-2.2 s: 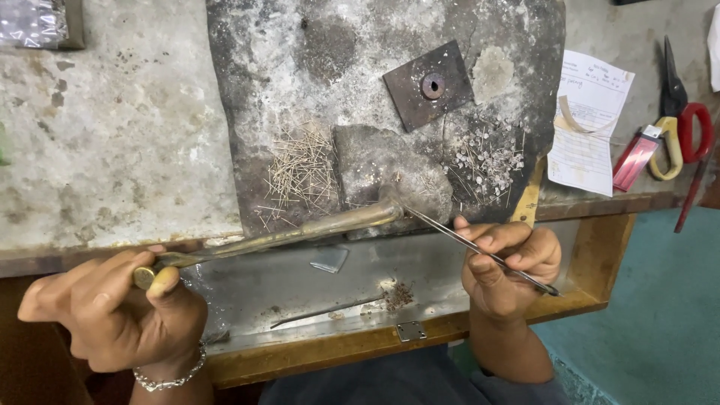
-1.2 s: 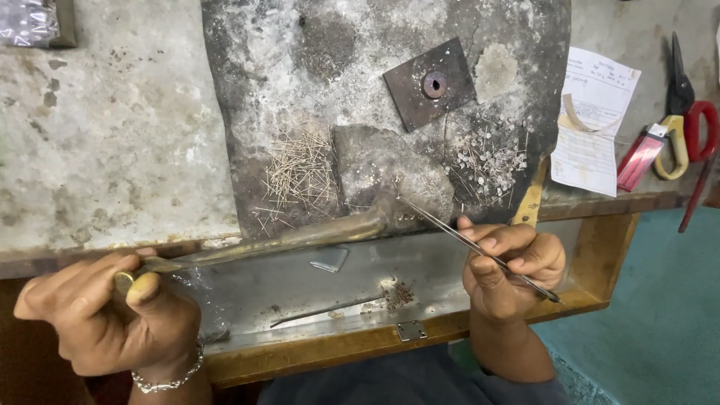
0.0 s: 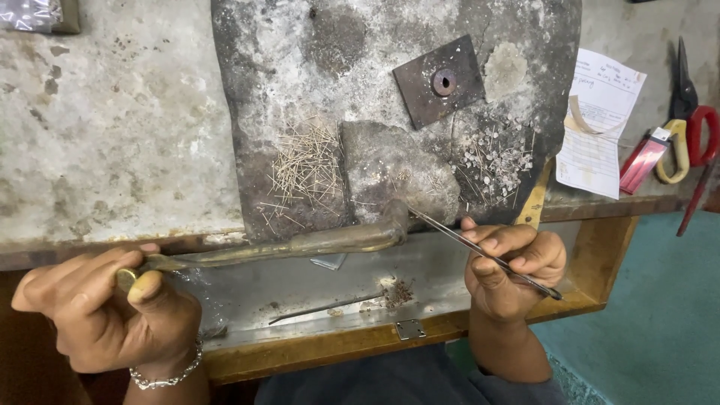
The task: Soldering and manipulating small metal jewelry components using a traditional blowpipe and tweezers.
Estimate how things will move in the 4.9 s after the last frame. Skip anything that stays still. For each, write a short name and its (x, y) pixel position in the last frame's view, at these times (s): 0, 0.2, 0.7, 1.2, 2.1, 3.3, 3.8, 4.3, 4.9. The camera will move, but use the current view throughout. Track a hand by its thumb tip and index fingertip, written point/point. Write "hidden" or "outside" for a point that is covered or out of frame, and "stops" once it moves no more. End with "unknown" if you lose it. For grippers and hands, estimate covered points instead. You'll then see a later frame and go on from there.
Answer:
brass soldering torch: (273, 249) (265, 250) (253, 248) (255, 247) (258, 247) (269, 248) (271, 244) (272, 246) (262, 242)
steel tweezers: (485, 252) (484, 253) (483, 255) (497, 240) (489, 229) stops
left hand: (146, 280)/(132, 260) (138, 285)/(122, 265) (127, 286)/(105, 260) (128, 286)/(111, 269) (128, 284)/(114, 269) (144, 279)/(134, 258) (148, 278)/(135, 258) (151, 275)/(138, 256) (142, 280)/(125, 262)
right hand: (484, 265)/(513, 266) (484, 267)/(515, 266) (483, 267)/(514, 267) (507, 249)/(535, 243) (491, 238)/(525, 232) (492, 241)/(522, 237) stops

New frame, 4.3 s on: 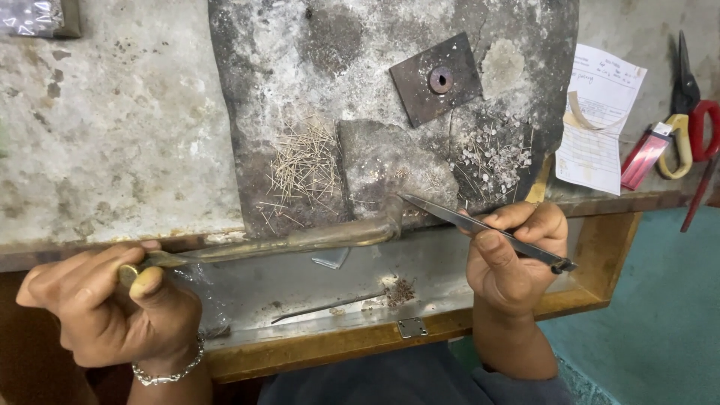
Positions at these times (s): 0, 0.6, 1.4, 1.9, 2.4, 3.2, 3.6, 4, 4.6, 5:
brass soldering torch: (270, 245) (260, 241) (273, 240) (256, 240) (246, 241) (243, 238) (253, 236) (231, 232) (207, 233) (219, 237)
steel tweezers: (486, 231) (485, 229) (490, 233) (491, 233) (492, 234) (466, 308) (539, 288) (482, 275) (482, 238) (503, 245)
left hand: (149, 275)/(137, 256) (140, 280)/(124, 263) (153, 274)/(140, 255) (134, 279)/(118, 262) (122, 283)/(108, 261) (111, 297)/(98, 279) (126, 292)/(107, 274) (91, 294)/(79, 280) (58, 307)/(52, 290) (70, 305)/(63, 291)
right hand: (490, 237)/(521, 235) (488, 236)/(521, 236) (488, 239)/(522, 241) (489, 239)/(523, 241) (491, 239)/(522, 240) (443, 306)/(467, 307) (531, 295)/(570, 293) (452, 287)/(506, 283) (471, 230)/(501, 241) (478, 250)/(524, 249)

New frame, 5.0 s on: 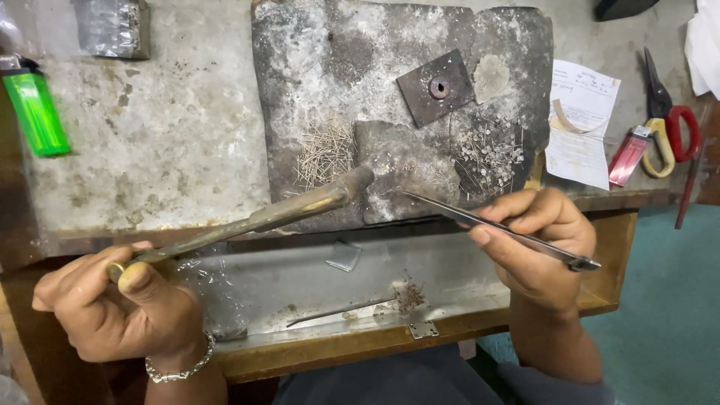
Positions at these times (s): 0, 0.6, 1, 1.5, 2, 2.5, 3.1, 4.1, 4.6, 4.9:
brass soldering torch: (250, 223) (292, 229) (300, 231) (310, 234) (310, 236) (308, 237) (311, 238) (310, 238) (307, 237) (287, 235)
left hand: (132, 269)/(120, 265) (187, 252)/(177, 247) (202, 249)/(189, 240) (214, 248)/(198, 240) (214, 253)/(198, 239) (211, 254)/(195, 238) (214, 251)/(198, 240) (214, 250)/(197, 238) (210, 251)/(195, 240) (188, 255)/(170, 246)
right hand: (477, 235)/(517, 230) (486, 225)/(514, 219) (500, 229)/(524, 222) (508, 234)/(527, 225) stops

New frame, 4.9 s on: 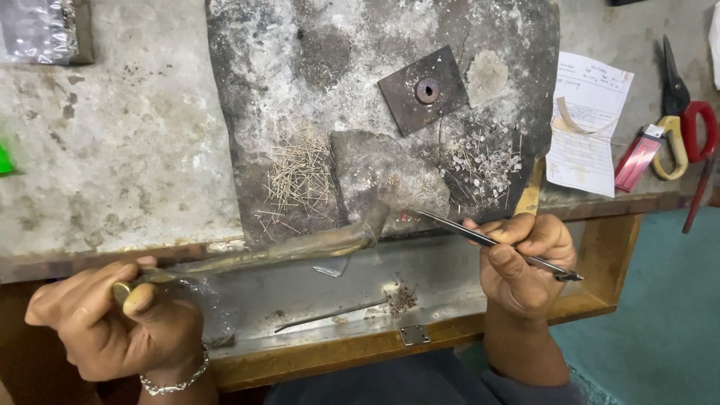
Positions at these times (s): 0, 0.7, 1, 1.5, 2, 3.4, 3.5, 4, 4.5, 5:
brass soldering torch: (261, 256) (243, 249) (229, 246) (171, 229) (171, 238) (213, 243) (225, 245) (248, 247) stops
steel tweezers: (497, 244) (463, 318) (470, 332) (393, 305) (363, 293) (491, 257) (499, 253) (503, 245) (496, 257) (492, 261)
left hand: (144, 292)/(130, 274) (116, 308)/(105, 292) (91, 320)/(84, 291) (20, 329)/(40, 296) (20, 331)/(30, 297) (71, 320)/(71, 294) (84, 312)/(84, 290) (119, 304)/(111, 285) stops
right hand: (503, 252)/(522, 250) (436, 314)/(458, 325) (446, 338)/(480, 338) (364, 306)/(409, 318) (337, 294)/(375, 307) (487, 257)/(521, 266) (496, 254)/(526, 263) (491, 238)/(520, 250) (481, 260)/(522, 268) (471, 265)/(512, 277)

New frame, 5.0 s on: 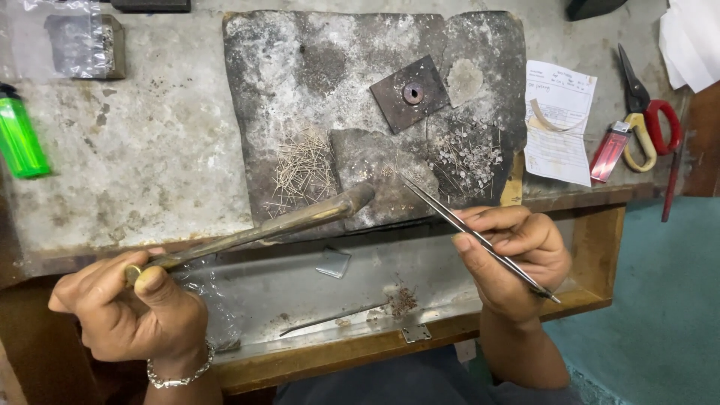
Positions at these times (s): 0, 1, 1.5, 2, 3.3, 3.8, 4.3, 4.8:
brass soldering torch: (257, 232) (244, 232) (244, 232) (254, 235) (233, 227) (269, 236) (280, 237) (282, 244)
steel tweezers: (479, 237) (473, 230) (474, 224) (480, 221) (489, 212) (495, 223) (478, 224) (470, 234)
left hand: (147, 273)/(134, 264) (131, 279)/(120, 271) (131, 275)/(122, 268) (143, 267)/(136, 265) (118, 275)/(106, 270) (156, 268)/(149, 260) (173, 262)/(173, 260) (183, 268)/(178, 255)
right hand: (460, 243)/(498, 250) (469, 228)/(496, 237) (453, 225)/(491, 226) (470, 226)/(501, 223) (463, 226)/(505, 216) (488, 231)/(518, 228) (473, 234)/(500, 229) (472, 241)/(493, 240)

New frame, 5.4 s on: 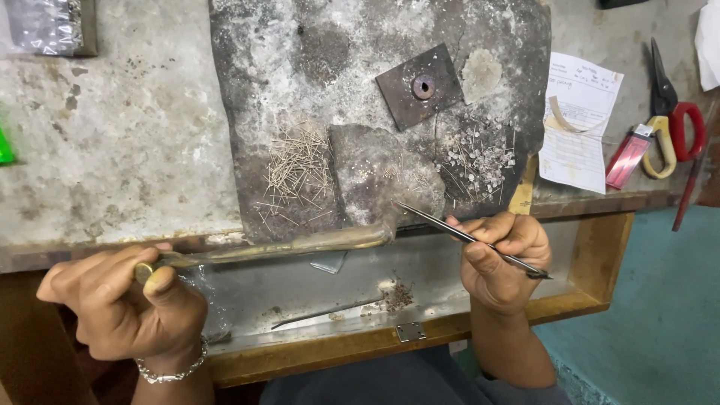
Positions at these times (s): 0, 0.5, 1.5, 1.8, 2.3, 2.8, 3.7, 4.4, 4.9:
brass soldering torch: (273, 247) (272, 247) (272, 248) (270, 250) (273, 251) (246, 241) (251, 239) (261, 240) (284, 230)
steel tweezers: (474, 240) (474, 241) (473, 241) (473, 241) (473, 241) (473, 241) (466, 311) (484, 260) (495, 282)
left hand: (161, 275)/(147, 258) (161, 277)/(147, 257) (160, 272)/(149, 258) (159, 277)/(145, 258) (159, 277)/(146, 257) (121, 282)/(115, 265) (130, 283)/(119, 267) (128, 277)/(152, 269) (164, 268)/(162, 258)
right hand: (474, 250)/(498, 248) (473, 249)/(498, 248) (473, 251)/(499, 248) (473, 250)/(499, 248) (473, 251)/(500, 249) (473, 251)/(499, 248) (444, 313)/(468, 313) (463, 261)/(500, 274) (483, 292)/(520, 302)

